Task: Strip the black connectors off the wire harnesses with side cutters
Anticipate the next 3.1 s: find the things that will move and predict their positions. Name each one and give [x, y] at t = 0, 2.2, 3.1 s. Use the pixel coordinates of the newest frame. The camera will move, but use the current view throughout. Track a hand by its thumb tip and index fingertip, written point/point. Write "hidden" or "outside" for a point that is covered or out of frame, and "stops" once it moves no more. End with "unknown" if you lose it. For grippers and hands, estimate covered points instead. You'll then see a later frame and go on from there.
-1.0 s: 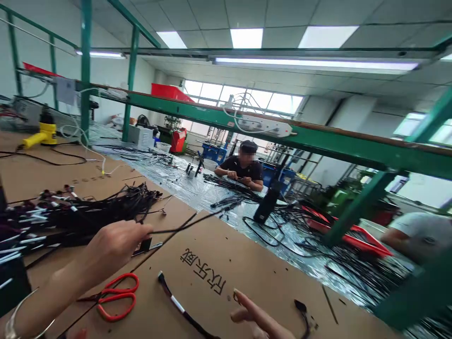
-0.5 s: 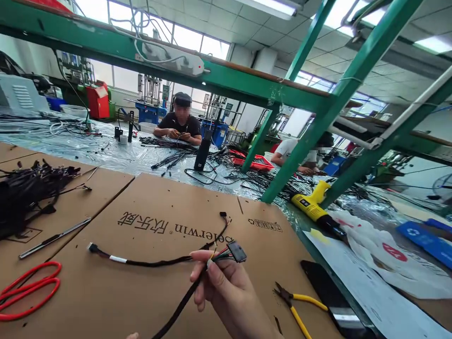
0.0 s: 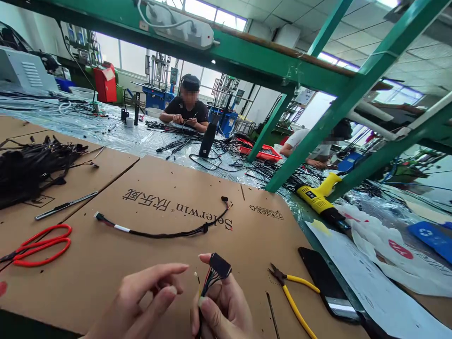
black wire harness with connector: [206, 292] [54, 312] [135, 333]
red-handled scissors: [34, 248] [41, 240] [159, 328]
left hand: [174, 293]/[185, 274] [31, 331]/[89, 297] outside
right hand: [203, 292]/[196, 259] [64, 241]/[78, 234] [140, 321]/[159, 320]

